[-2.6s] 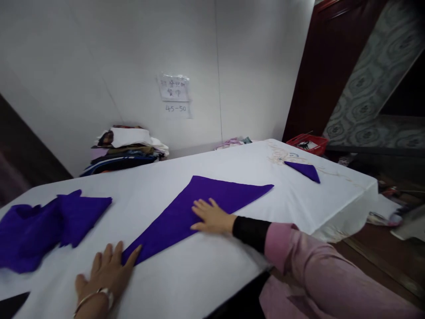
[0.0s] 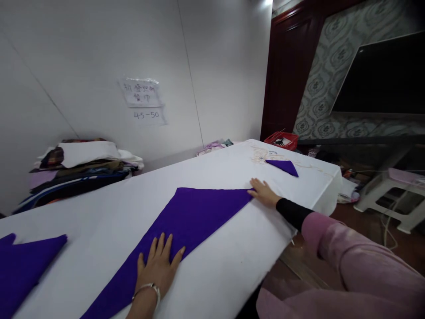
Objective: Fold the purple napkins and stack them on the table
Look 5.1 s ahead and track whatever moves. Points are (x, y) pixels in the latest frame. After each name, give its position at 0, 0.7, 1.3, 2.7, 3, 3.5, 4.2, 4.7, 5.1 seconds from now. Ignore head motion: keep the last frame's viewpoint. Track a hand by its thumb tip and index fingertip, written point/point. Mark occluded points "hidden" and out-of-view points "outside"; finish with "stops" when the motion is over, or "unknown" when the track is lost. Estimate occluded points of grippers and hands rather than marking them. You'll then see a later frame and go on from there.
right hand: (247, 193)/(247, 183) (252, 202)/(250, 191) (210, 230)/(206, 213) unknown

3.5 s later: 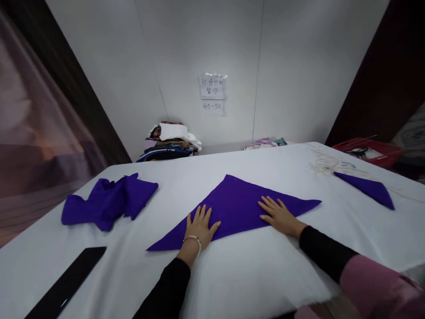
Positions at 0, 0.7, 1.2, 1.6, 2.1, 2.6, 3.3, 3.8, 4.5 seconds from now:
right hand: (261, 216)/(258, 202) (272, 200)/(270, 189) (229, 194)/(231, 184) unknown

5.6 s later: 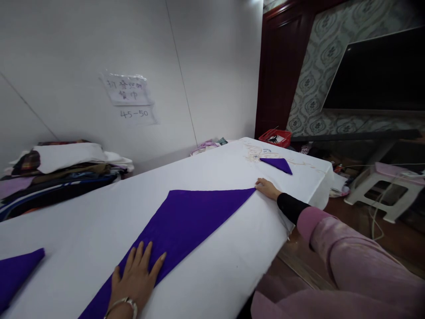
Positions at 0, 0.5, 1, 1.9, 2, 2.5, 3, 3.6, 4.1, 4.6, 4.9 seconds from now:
left hand: (153, 267)/(159, 250) (156, 263)/(156, 246) (154, 265)/(157, 248) (166, 258)/(154, 245) (167, 258)/(154, 246) (147, 273)/(133, 261) outside (167, 261)/(155, 247) (166, 260)/(154, 246) unknown
right hand: (256, 187)/(255, 184) (224, 219)/(218, 203) (241, 197)/(240, 187) (168, 269)/(165, 243) (169, 269)/(165, 244) unknown

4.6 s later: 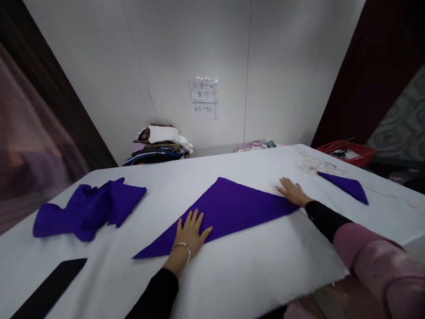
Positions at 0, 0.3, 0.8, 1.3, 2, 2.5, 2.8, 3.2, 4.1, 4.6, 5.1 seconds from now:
right hand: (278, 190)/(277, 183) (220, 208)/(220, 194) (222, 185)/(225, 178) (211, 193)/(212, 185) (212, 195)/(211, 186) (226, 210)/(224, 197) (244, 214)/(244, 200) (297, 195)/(301, 189) (265, 206)/(266, 194) (284, 194)/(287, 186) (247, 211)/(245, 196)

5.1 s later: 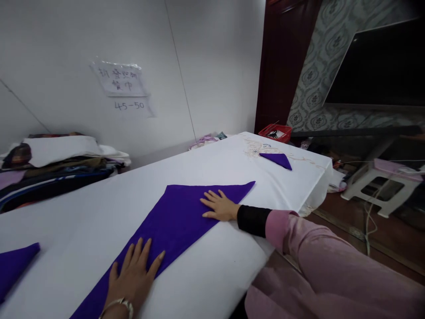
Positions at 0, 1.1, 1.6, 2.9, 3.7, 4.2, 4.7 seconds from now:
left hand: (154, 262)/(154, 244) (151, 271)/(156, 253) (153, 265)/(153, 246) unknown
right hand: (203, 216)/(201, 199) (236, 178)/(237, 171) (238, 176)/(239, 169) (216, 203)/(214, 191) (227, 193)/(226, 183) stops

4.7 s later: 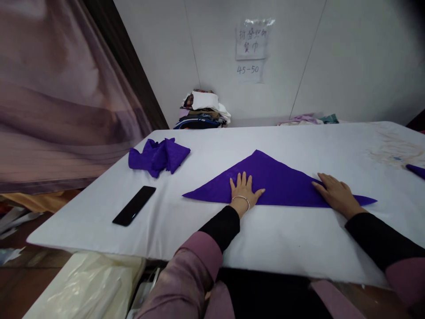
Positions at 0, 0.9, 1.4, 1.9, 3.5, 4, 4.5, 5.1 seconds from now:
left hand: (261, 188)/(248, 175) (230, 189)/(223, 176) (209, 183)/(202, 173) (182, 172)/(182, 172) (229, 202)/(225, 186) (199, 192)/(192, 181) (206, 185)/(202, 179) (207, 183)/(205, 186)
right hand: (314, 185)/(316, 175) (315, 186)/(316, 176) (318, 186)/(316, 179) (317, 186)/(315, 178) (316, 186)/(313, 183) (314, 186)/(311, 178) stops

